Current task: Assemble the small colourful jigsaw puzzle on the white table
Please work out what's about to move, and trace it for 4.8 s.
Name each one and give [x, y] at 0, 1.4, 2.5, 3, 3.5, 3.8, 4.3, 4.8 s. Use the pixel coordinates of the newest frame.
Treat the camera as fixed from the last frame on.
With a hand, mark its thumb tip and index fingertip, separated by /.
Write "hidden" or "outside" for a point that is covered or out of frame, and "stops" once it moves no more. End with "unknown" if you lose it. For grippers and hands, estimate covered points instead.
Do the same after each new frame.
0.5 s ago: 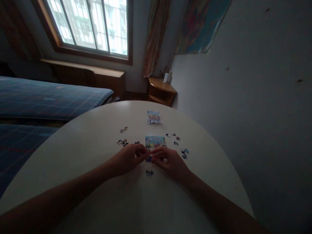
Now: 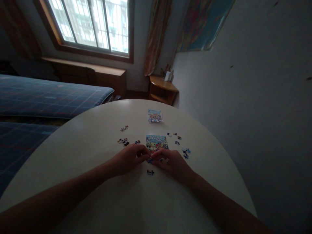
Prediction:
left hand: [148, 156]/[149, 158] [139, 164]/[147, 154] [144, 161]/[151, 158] [147, 160]/[149, 157] [147, 160]/[149, 157] [147, 160]/[149, 157] [147, 159]/[149, 157] [130, 134]/[132, 132]
right hand: [153, 164]/[151, 159] [152, 159]/[147, 150] [153, 169]/[153, 167] [153, 172]/[152, 167] [153, 174]/[152, 171] [152, 171]/[151, 167] [152, 170]/[152, 172] [150, 170]/[150, 172]

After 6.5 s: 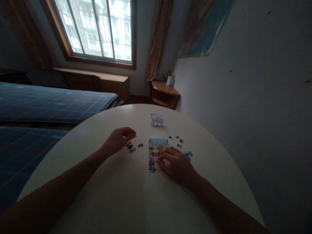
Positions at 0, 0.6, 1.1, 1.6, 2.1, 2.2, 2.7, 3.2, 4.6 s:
pale multicoloured jigsaw piece: [135, 135] [157, 152] [159, 152] [167, 148] [166, 150] [166, 151] stops
left hand: [135, 135]/[135, 136] [160, 154]/[155, 158] [159, 155]/[156, 161] [154, 164]/[158, 155] [154, 168]/[160, 158] stops
right hand: [158, 161]/[158, 162] [160, 152]/[159, 155] [160, 154]/[158, 152] [168, 149]/[165, 147] [167, 153]/[165, 151] [167, 153]/[165, 152] [166, 153]/[164, 152] [165, 153]/[164, 152] [165, 156]/[162, 155]

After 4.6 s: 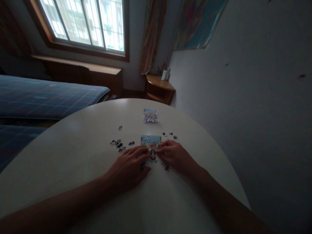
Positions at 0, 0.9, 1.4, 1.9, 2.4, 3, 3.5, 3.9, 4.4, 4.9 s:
pink and white jigsaw piece: [120, 128] [121, 129] [119, 131] [138, 144] [149, 155] [147, 152] [148, 149] [148, 152] hidden hidden
left hand: [146, 166]/[152, 157] [121, 130]/[122, 128] [112, 136]/[119, 135] [134, 144]/[136, 144] [147, 156]/[149, 158] [144, 153]/[144, 156] [145, 153]/[148, 146] [145, 153]/[148, 149] [144, 155]/[148, 149] [144, 154]/[151, 148]
right hand: [158, 154]/[154, 152] [159, 154]/[156, 153] [158, 155]/[156, 152] [155, 154]/[153, 152] [152, 157]/[153, 160] [151, 155]/[150, 154] [149, 150]/[148, 148] [149, 151]/[146, 149] [158, 146]/[153, 145] [157, 153]/[148, 147]

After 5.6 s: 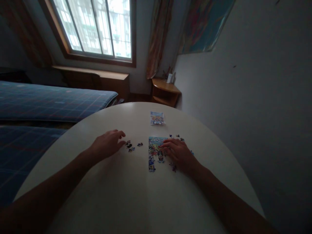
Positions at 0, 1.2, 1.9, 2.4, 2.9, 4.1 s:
dark multicoloured jigsaw piece: hidden [123, 142] [149, 151] [157, 155] [159, 163] [155, 168]
left hand: [124, 142]/[124, 138] [121, 144]/[120, 142] [150, 150]/[147, 153] [154, 158]/[153, 161] [150, 162]/[149, 161] [148, 173]/[151, 173]
right hand: [164, 148]/[161, 148] [164, 149]/[159, 148] [162, 152]/[159, 150] [159, 156]/[158, 158] [160, 163]/[161, 165] [157, 170]/[156, 167]

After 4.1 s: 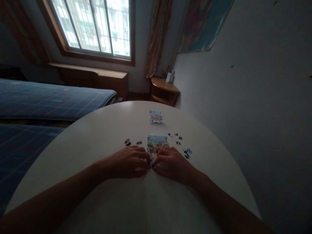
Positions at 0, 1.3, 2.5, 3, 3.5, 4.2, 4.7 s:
black jigsaw piece: [128, 144] [128, 143] [156, 158] [159, 164] [158, 165] stops
left hand: [147, 171]/[149, 171] [127, 144]/[129, 144] [154, 161]/[153, 162] [151, 169]/[156, 163] [152, 170]/[153, 169] stops
right hand: [155, 168]/[155, 165] [163, 154]/[162, 155] [158, 161]/[159, 161] [165, 165]/[161, 165] [162, 166]/[159, 165] [162, 168]/[160, 169] [160, 168]/[157, 170]

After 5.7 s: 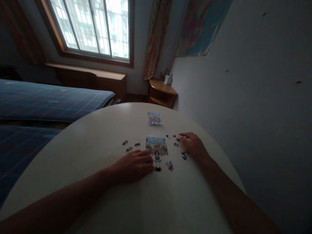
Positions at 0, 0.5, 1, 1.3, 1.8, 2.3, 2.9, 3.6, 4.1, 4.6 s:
black and yellow jigsaw piece: [174, 136] [172, 141] [171, 147] [172, 148] [171, 148] [172, 152] [162, 166] [161, 169] [164, 169] [164, 169]
right hand: [181, 137]/[179, 135] [172, 146]/[171, 144] [172, 150]/[171, 148] [172, 151]/[172, 149] [172, 152]/[170, 147] [172, 155]/[172, 151] [164, 168]/[162, 169] [162, 169]/[162, 171] [185, 148]/[185, 149] [186, 157]/[189, 158]

